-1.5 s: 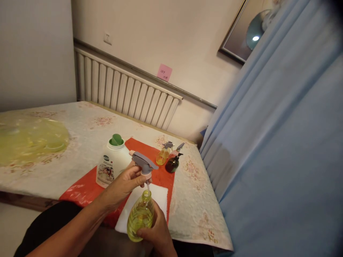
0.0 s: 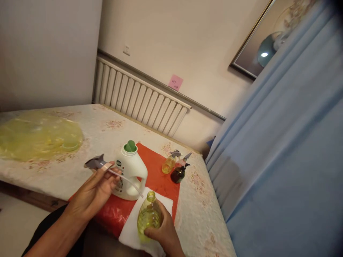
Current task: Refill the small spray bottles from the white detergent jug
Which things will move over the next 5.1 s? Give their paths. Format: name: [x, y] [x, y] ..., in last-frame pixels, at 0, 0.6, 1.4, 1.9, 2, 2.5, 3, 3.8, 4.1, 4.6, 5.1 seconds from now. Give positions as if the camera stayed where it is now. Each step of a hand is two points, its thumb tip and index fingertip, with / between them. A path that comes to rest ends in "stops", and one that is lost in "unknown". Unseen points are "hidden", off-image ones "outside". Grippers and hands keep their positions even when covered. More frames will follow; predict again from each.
yellow-green ribbed spray bottle: [149, 216] [148, 183] [147, 148] [147, 148] [147, 147] [146, 146] [144, 143] [141, 141] [142, 141] [145, 150] [149, 172]
grey trigger spray head with tube: [100, 165] [87, 194] [88, 192] [89, 192] [89, 192] [88, 192] [89, 192] [90, 192] [90, 192] [87, 191] [92, 161]
left hand: [109, 169]/[113, 164] [91, 198]/[94, 188] [94, 198]/[98, 187] [95, 197]/[98, 187] [95, 197]/[98, 186] [95, 197]/[96, 192] [95, 198]/[98, 190] [96, 199]/[97, 192] [95, 199]/[98, 191] [93, 197]/[95, 189] [102, 165]/[109, 160]

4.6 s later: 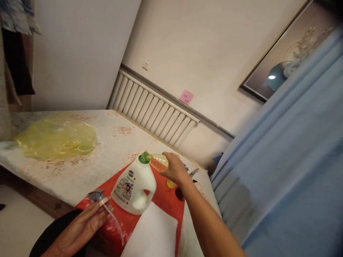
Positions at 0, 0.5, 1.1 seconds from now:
yellow-green ribbed spray bottle: [160, 162] [163, 186] [167, 224]
grey trigger spray head with tube: [99, 198] [116, 170] [141, 172]
left hand: [104, 205]/[107, 197] [124, 175]/[129, 170] [151, 179]/[153, 174]

